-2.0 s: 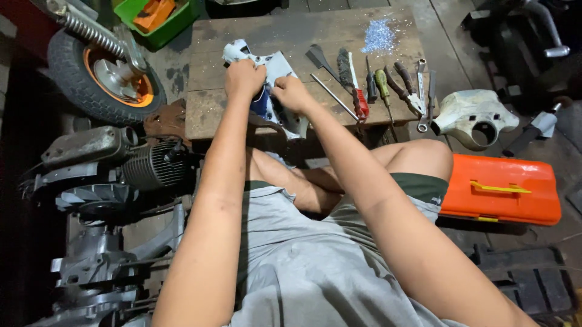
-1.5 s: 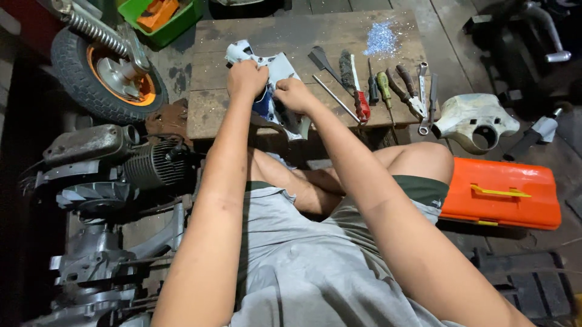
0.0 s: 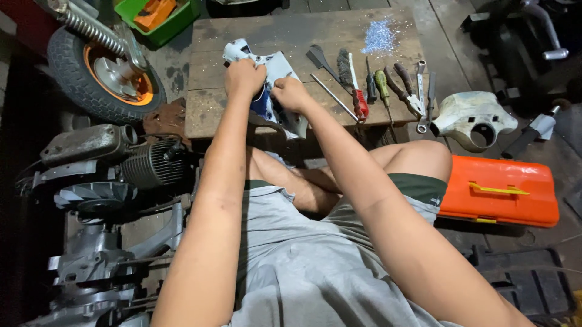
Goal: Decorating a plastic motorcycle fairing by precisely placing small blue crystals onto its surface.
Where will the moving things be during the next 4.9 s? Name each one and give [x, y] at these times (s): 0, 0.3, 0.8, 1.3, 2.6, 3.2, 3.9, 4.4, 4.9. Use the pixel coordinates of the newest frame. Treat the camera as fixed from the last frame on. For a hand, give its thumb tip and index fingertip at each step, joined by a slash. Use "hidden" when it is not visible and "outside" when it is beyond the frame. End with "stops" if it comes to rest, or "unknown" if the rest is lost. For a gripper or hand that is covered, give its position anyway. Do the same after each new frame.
left hand: [259, 68]/[256, 76] [258, 67]/[255, 76] [258, 67]/[254, 73] [259, 67]/[255, 75] [258, 67]/[255, 73] [259, 67]/[256, 74] [258, 67]/[254, 73] [259, 68]/[255, 75] [255, 71]/[249, 64]
right hand: [274, 90]/[282, 95] [275, 89]/[282, 94] [274, 90]/[281, 96] [274, 89]/[281, 95] [274, 90]/[279, 95] [275, 90]/[280, 96] [275, 90]/[283, 95] [276, 90]/[281, 98] [266, 83]/[267, 82]

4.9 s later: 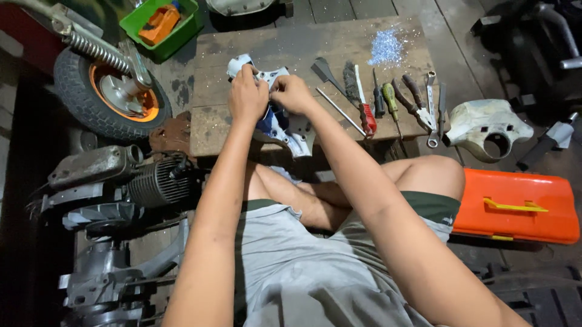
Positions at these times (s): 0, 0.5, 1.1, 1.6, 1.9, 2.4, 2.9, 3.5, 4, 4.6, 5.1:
white and blue plastic motorcycle fairing: [274, 107] [273, 98] stops
left hand: [260, 82]/[255, 75] [262, 75]/[257, 79] [266, 70]/[260, 75] [265, 72]/[259, 79] [266, 76]/[260, 83] stops
right hand: [271, 93]/[272, 91] [268, 94]/[268, 93] [274, 87]/[272, 88] [272, 90]/[279, 95] [273, 94]/[279, 98] stops

